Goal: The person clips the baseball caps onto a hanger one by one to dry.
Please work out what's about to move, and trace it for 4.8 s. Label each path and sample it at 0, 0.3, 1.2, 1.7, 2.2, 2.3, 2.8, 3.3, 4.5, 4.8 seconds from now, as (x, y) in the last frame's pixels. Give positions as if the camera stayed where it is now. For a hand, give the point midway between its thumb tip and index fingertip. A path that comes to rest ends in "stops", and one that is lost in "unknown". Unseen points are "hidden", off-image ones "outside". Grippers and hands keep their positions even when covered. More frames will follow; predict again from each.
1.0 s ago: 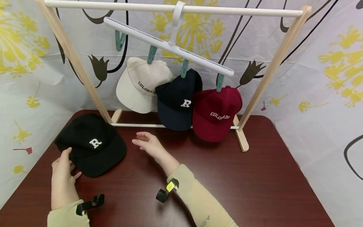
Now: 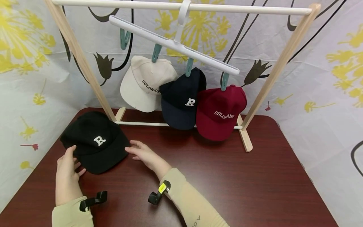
black baseball cap with white R: (95, 142) (95, 142) (94, 143) (94, 143) (94, 143) (94, 143) (96, 143) (98, 144) (108, 138) (108, 136)
left hand: (73, 149) (72, 149) (72, 151) (77, 154) (81, 156) (83, 158) (82, 162) (85, 157) (92, 150) (94, 145)
right hand: (131, 145) (130, 145) (131, 147) (134, 145) (133, 146) (133, 146) (135, 146) (136, 147) (138, 148) (140, 146)

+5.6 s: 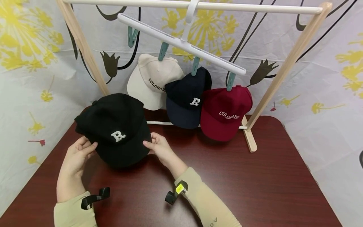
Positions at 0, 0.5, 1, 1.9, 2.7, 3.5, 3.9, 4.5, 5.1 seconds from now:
black baseball cap with white R: (115, 129) (115, 125) (117, 121) (118, 108) (125, 97) (129, 90) (130, 90) (133, 90) (136, 93)
left hand: (100, 138) (102, 133) (103, 129) (105, 118) (110, 105) (112, 95) (107, 83) (103, 65) (108, 45)
right hand: (146, 142) (147, 138) (148, 134) (149, 126) (153, 119) (154, 115) (154, 116) (156, 116) (158, 118)

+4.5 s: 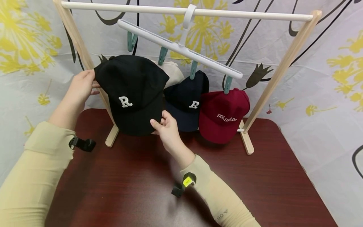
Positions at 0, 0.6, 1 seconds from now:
left hand: (101, 69) (107, 49) unknown

